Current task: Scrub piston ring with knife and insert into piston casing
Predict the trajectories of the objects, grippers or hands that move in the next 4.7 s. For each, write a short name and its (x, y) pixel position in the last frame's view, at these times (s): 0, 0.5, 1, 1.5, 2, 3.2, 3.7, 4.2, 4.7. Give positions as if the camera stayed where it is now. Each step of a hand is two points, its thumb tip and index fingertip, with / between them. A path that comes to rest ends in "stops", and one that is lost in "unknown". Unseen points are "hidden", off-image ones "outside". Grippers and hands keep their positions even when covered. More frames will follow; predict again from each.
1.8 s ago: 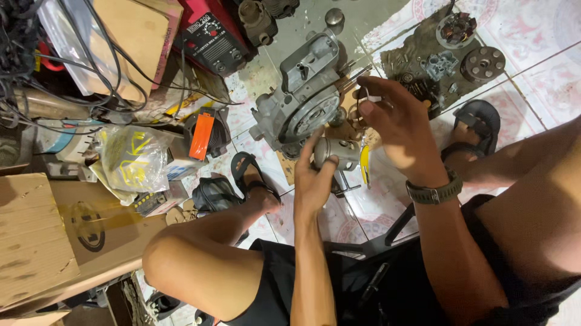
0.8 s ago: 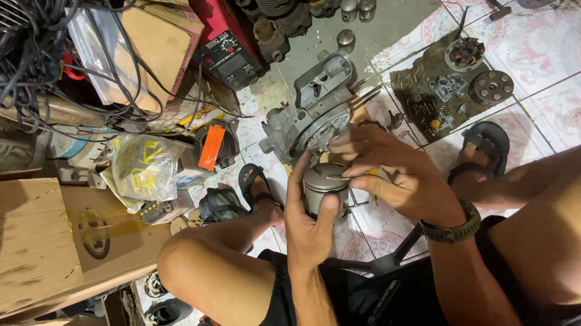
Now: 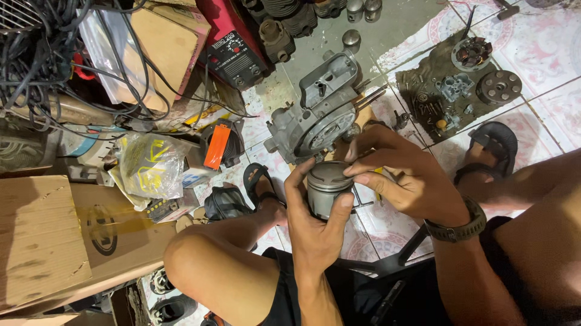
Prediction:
silver metal piston: (330, 188) (326, 190) (327, 193) (330, 207) (330, 210) (332, 207) (331, 207) (330, 208) (331, 216)
thin dark piston ring: (331, 175) (329, 176) (329, 178) (332, 191) (332, 193) (328, 186) (327, 186) (327, 187) (329, 194)
left hand: (346, 197)/(312, 162) (350, 194)/(305, 163) (353, 198)/(302, 165) (366, 209)/(303, 175) (363, 213)/(304, 176) (300, 207)/(308, 178) (299, 204)/(306, 183) (296, 201)/(305, 182) (294, 203)/(313, 181)
right hand: (356, 179)/(345, 172) (353, 181)/(344, 173) (357, 184)/(347, 178) (363, 196)/(353, 190) (362, 200)/(352, 193) (361, 192)/(343, 190) (360, 189)/(344, 185) (362, 192)/(347, 186) (353, 212)/(360, 202)

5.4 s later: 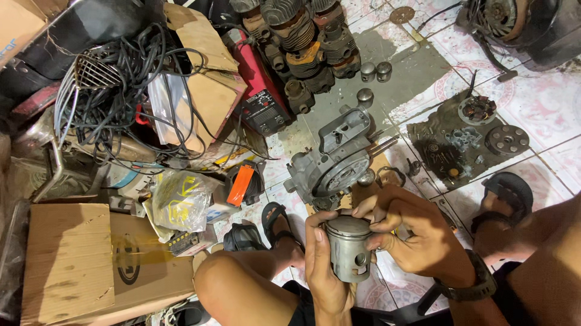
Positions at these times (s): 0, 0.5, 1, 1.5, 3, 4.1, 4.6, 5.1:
silver metal piston: (350, 248) (337, 240) (335, 237) (339, 234) (355, 248) (341, 237) (339, 227) (336, 219)
thin dark piston ring: (348, 228) (338, 231) (340, 231) (346, 230) (366, 247) (348, 230) (356, 222) hidden
left hand: (319, 233)/(335, 218) (350, 257)/(323, 221) (359, 255)/(314, 217) (365, 254)/(326, 219) (388, 272)/(357, 231) (318, 237)/(320, 224) (332, 227)/(327, 210) (333, 230)/(317, 210)
right hand: (368, 235)/(374, 229) (360, 237)/(365, 233) (364, 243)/(362, 246) (367, 244)/(365, 236) (356, 215)/(352, 217) (360, 263)/(335, 213) (356, 255)/(337, 204) (358, 244)/(344, 186)

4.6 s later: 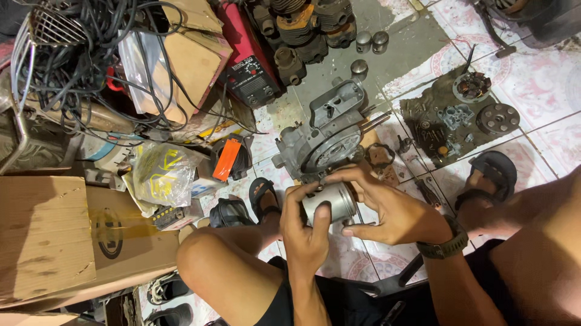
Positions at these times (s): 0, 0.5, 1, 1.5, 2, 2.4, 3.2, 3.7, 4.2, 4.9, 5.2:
silver metal piston: (329, 205) (326, 197) (306, 185) (289, 181) (285, 179) (283, 179) (305, 175) (309, 174) (308, 176) (318, 165) (320, 161)
steel piston wrist pin: hidden hidden hidden hidden hidden (339, 70) (327, 178) (337, 177) (336, 175) hidden hidden
left hand: (321, 205)/(317, 186) (323, 208)/(306, 186) (291, 186)/(304, 176) (274, 185)/(281, 172) (265, 187)/(276, 172) (265, 187)/(277, 172) (286, 184)/(302, 165) (307, 187)/(302, 176) (314, 188)/(298, 180) (295, 186)/(319, 175) (302, 184)/(318, 181)
right hand: (345, 233)/(328, 181) (348, 222)/(336, 162) (426, 135)/(421, 135) (408, 131)/(405, 127) (323, 117)/(328, 98) (335, 76)/(338, 70) (335, 180)/(317, 165) (333, 185)/(329, 171) (338, 184)/(334, 173) (335, 185)/(330, 138) (337, 177)/(337, 151)

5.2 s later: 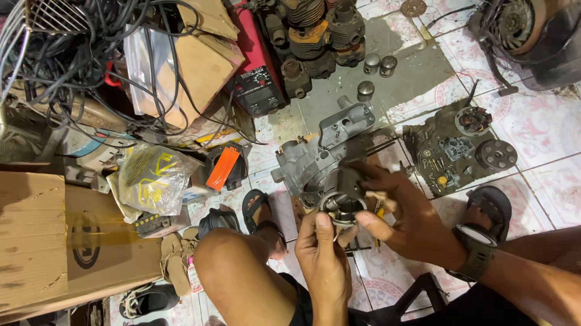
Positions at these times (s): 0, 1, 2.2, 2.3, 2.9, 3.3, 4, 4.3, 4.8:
silver metal piston: (342, 197) (342, 200) (343, 202) (343, 202) (343, 204) (344, 204) (338, 213) (332, 216) (333, 220)
left hand: (320, 218)/(336, 216) (320, 223)/(326, 210) (320, 224)/(326, 214) (321, 224)/(324, 214) (322, 230)/(322, 214) (322, 230)/(324, 213) (314, 231)/(325, 191) (316, 226)/(316, 200) (316, 218)/(316, 203)
right hand: (362, 218)/(365, 190) (360, 220)/(366, 187) (361, 222)/(363, 196) (361, 222)/(361, 195) (362, 230)/(360, 196) (363, 235)/(365, 197) (361, 240)/(363, 207) (346, 259)/(336, 218) (351, 244)/(328, 224)

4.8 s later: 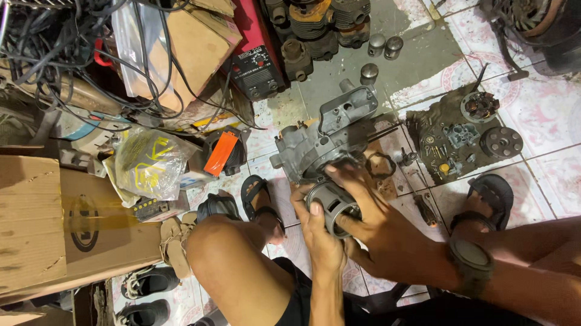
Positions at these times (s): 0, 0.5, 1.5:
left hand: (314, 205)/(314, 190) (308, 211)/(312, 191) (307, 219)/(302, 194)
right hand: (350, 233)/(326, 212) (365, 259)/(353, 245) (359, 231)/(341, 199)

